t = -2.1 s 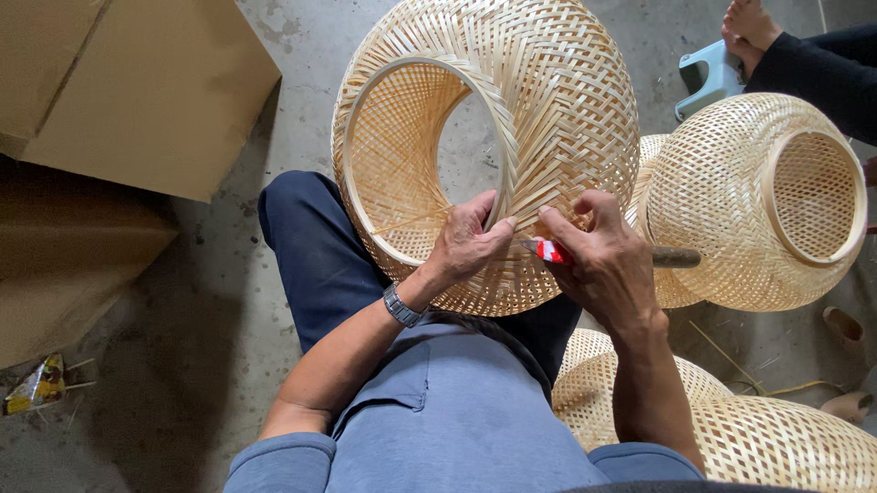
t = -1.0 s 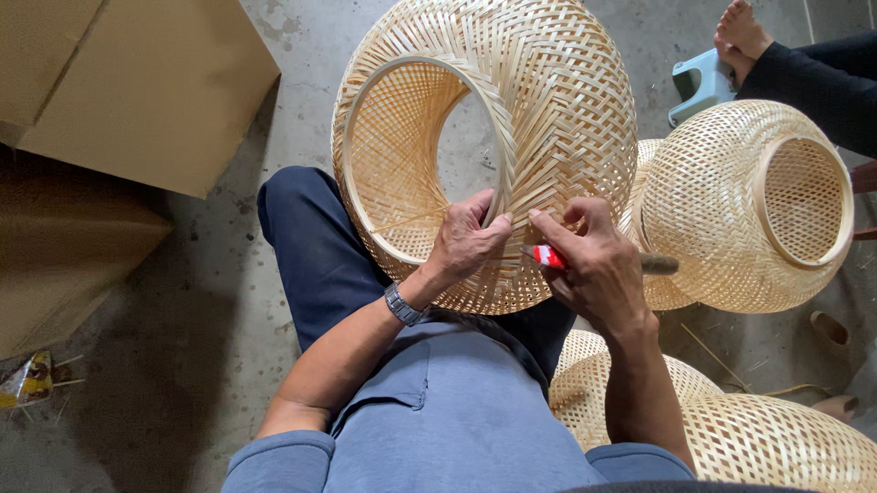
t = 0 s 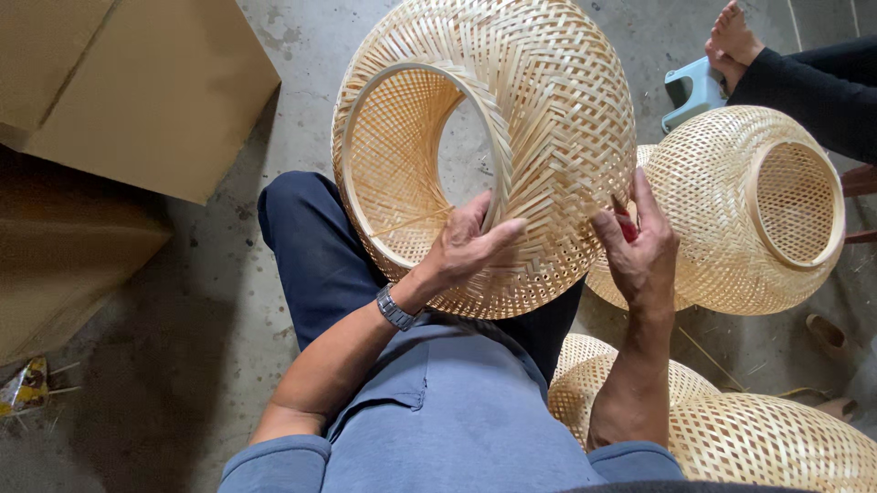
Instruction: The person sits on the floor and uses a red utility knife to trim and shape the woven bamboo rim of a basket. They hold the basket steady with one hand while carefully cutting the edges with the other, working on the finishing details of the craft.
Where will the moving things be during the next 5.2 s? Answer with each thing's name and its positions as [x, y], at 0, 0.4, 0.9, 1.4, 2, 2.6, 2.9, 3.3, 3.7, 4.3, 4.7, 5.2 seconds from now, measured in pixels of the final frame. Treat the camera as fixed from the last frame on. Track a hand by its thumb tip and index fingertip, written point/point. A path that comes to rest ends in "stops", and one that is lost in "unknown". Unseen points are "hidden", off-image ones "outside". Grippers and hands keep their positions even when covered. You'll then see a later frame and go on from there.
red utility knife: [625, 227] [632, 222] [613, 241] [608, 248] [613, 271] [610, 263] [596, 230] [572, 228] [558, 222] [571, 225] [577, 220] [577, 216]
left hand: [520, 223]/[522, 205] [531, 197]/[520, 207] [524, 184]/[517, 195] [528, 211]/[522, 180] [526, 205]/[535, 195] [532, 213]/[540, 185] [531, 217]/[542, 191] [532, 217]/[542, 184] [533, 219]/[544, 179] [529, 213]/[540, 188] [532, 216]/[542, 194] [531, 218]/[541, 197]
right hand: [589, 213]/[647, 170] [596, 206]/[641, 171] [586, 218]/[624, 187] [580, 225]/[620, 196] [587, 245]/[628, 213] [571, 248]/[594, 214] [585, 239]/[592, 209] [566, 246]/[574, 211] [555, 239]/[562, 208] [561, 243]/[576, 207] [550, 231]/[557, 199] [550, 231]/[553, 195]

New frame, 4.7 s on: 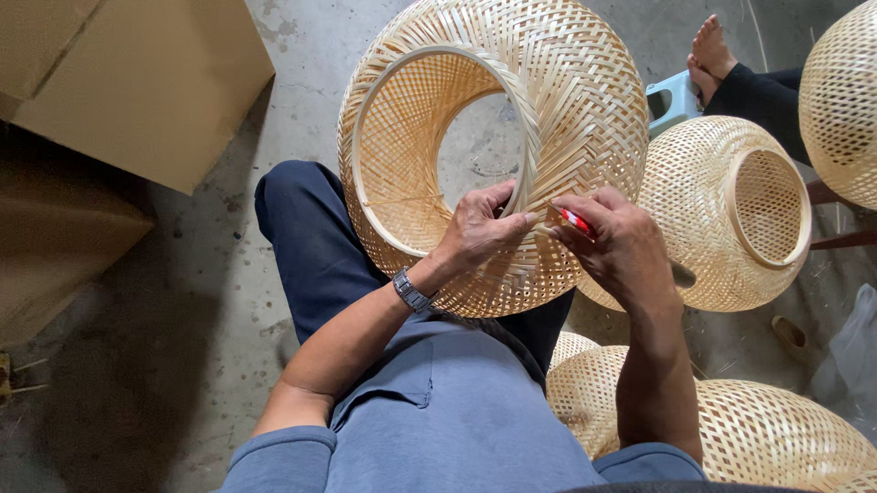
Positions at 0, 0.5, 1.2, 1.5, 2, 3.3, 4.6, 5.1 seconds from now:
red utility knife: [577, 222] [577, 218] [645, 219] [620, 239] [612, 242] [574, 221] [592, 226] [589, 219]
left hand: [533, 217]/[542, 195] [532, 218]/[542, 199] [530, 204]/[535, 197] [522, 217]/[514, 230] [521, 213]/[520, 195] [520, 212]/[520, 206] [525, 200]/[519, 199] [525, 202]/[522, 198]
right hand: [551, 232]/[558, 201] [551, 232]/[554, 197] [594, 200]/[623, 174] [574, 223]/[631, 186] [569, 224]/[621, 191] [570, 225]/[578, 229] [571, 211]/[576, 204] [571, 213]/[574, 200]

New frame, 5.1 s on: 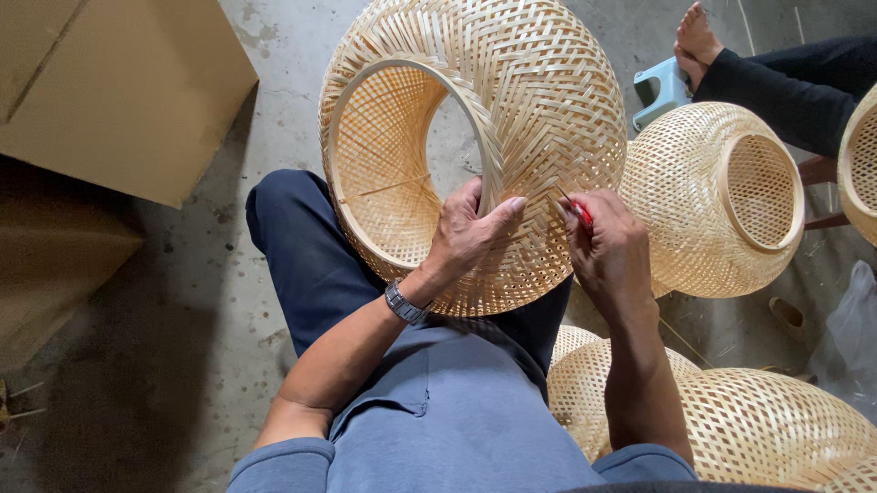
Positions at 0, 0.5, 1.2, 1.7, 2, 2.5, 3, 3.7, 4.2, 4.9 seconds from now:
red utility knife: [584, 218] [548, 212] [634, 226] [622, 224] [608, 226] [580, 227] [563, 222] [543, 218] [634, 201] [553, 232]
left hand: [518, 203]/[515, 199] [520, 201]/[516, 198] [511, 197]/[510, 193] [503, 176]/[503, 174] [499, 162]/[500, 161] [498, 162]/[499, 161] [500, 165]/[502, 164] [510, 183]/[507, 161] [492, 167]/[503, 158] [511, 186]/[504, 159]
right hand: [565, 212]/[567, 199] [561, 216]/[562, 202] [601, 204]/[616, 193] [590, 206]/[605, 193] [581, 208]/[587, 197] [557, 209]/[559, 195] [546, 210]/[549, 202] [532, 214]/[537, 196] [591, 180]/[607, 176] [539, 227]/[541, 204]

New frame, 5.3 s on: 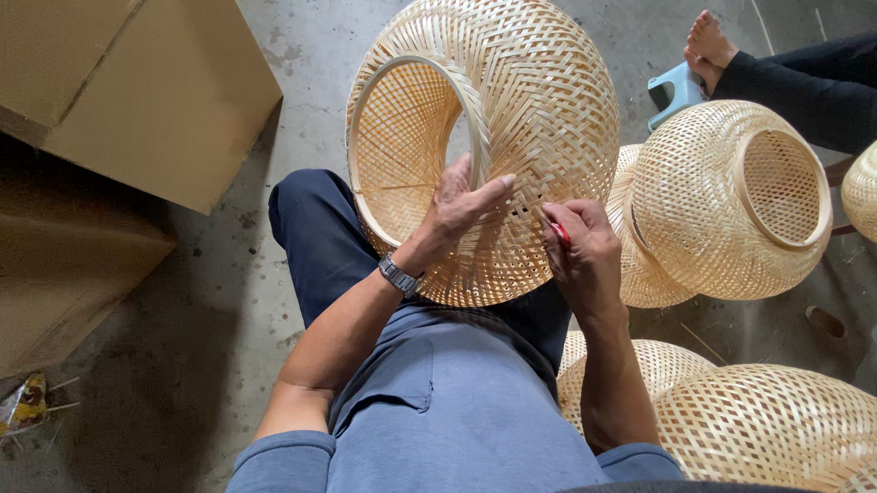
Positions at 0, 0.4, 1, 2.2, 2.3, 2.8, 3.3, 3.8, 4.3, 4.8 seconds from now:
woven bamboo basket: [482, 151] [481, 150] [497, 150] [498, 157] [499, 159] [488, 158] [489, 157] [489, 165] [486, 150] [484, 156]
red utility knife: [560, 234] [645, 185] [645, 189] [607, 275] [570, 267] [599, 263] [603, 235] [642, 189] [638, 223] [655, 219]
left hand: [506, 181]/[503, 161] [491, 174]/[498, 150] [503, 138]/[514, 154] [529, 198]/[531, 207] [533, 206]/[531, 214] [521, 205]/[520, 210] [521, 207]/[516, 212] [491, 150]/[522, 166] [529, 208]/[541, 162] [527, 209]/[540, 173]
right hand: [544, 227]/[547, 206] [601, 176]/[634, 155] [607, 181]/[617, 157] [568, 265]/[589, 230] [536, 266]/[562, 219] [560, 240]/[582, 208] [563, 224]/[598, 183] [610, 183]/[617, 148] [610, 218]/[627, 171] [632, 208]/[644, 187]

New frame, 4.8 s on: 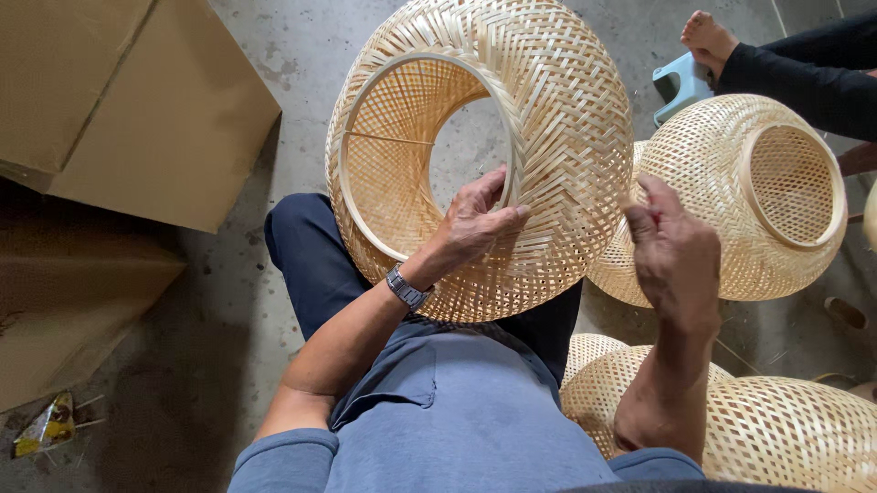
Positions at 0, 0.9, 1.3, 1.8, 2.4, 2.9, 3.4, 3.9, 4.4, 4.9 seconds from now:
red utility knife: [654, 216] [554, 215] [552, 212] [551, 206] [543, 204] [555, 217] [600, 233] [546, 213] [557, 211] [541, 205]
left hand: [524, 211]/[536, 174] [526, 211]/[536, 178] [528, 211]/[534, 172] [530, 210]/[537, 174] [525, 204]/[529, 185] [513, 198]/[529, 177] [519, 192]/[518, 192] [512, 194]/[520, 179] [509, 191]/[511, 181] [513, 194]/[514, 187]
right hand: [630, 207]/[642, 184] [554, 233]/[562, 198] [549, 228]/[553, 197] [550, 220]/[552, 196] [541, 226]/[539, 196] [547, 233]/[538, 191] [557, 232]/[571, 189] [531, 226]/[537, 193] [553, 226]/[568, 193] [542, 220]/[550, 190]

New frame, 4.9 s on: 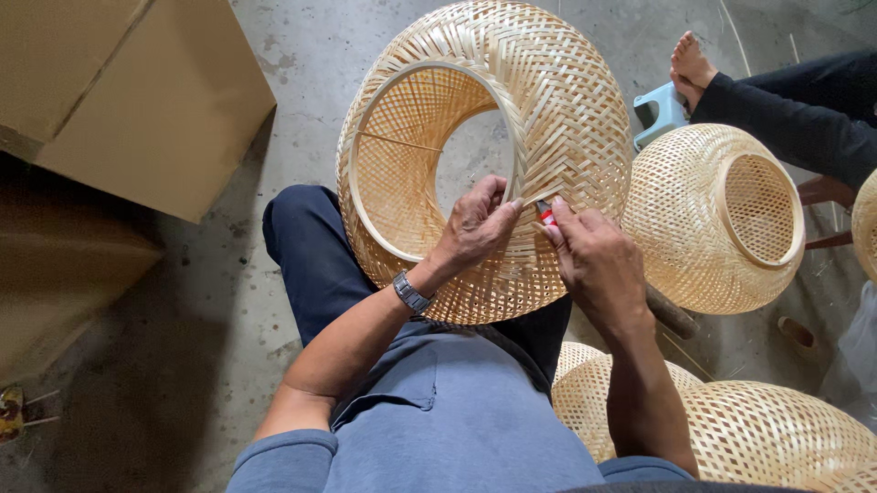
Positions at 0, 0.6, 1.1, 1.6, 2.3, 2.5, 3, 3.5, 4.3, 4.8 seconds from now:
red utility knife: [547, 215] [538, 215] [546, 217] [556, 223] [605, 209] [610, 215] [622, 247] [635, 247] [591, 270] [606, 291]
left hand: [518, 202]/[518, 196] [513, 198]/[516, 193] [510, 198]/[515, 191] [511, 197]/[515, 190] [518, 205]/[512, 192] [529, 207]/[516, 193] [536, 206]/[534, 196] [527, 243]/[519, 192] [502, 154]/[515, 154] [525, 223]/[526, 199]
right hand: [548, 229]/[555, 201] [537, 227]/[546, 214] [545, 229]/[538, 215] [533, 241]/[538, 194] [562, 203]/[612, 155] [551, 210]/[641, 148] [556, 242]/[645, 175] [583, 242]/[649, 190] [543, 255]/[595, 215] [569, 271]/[609, 245]

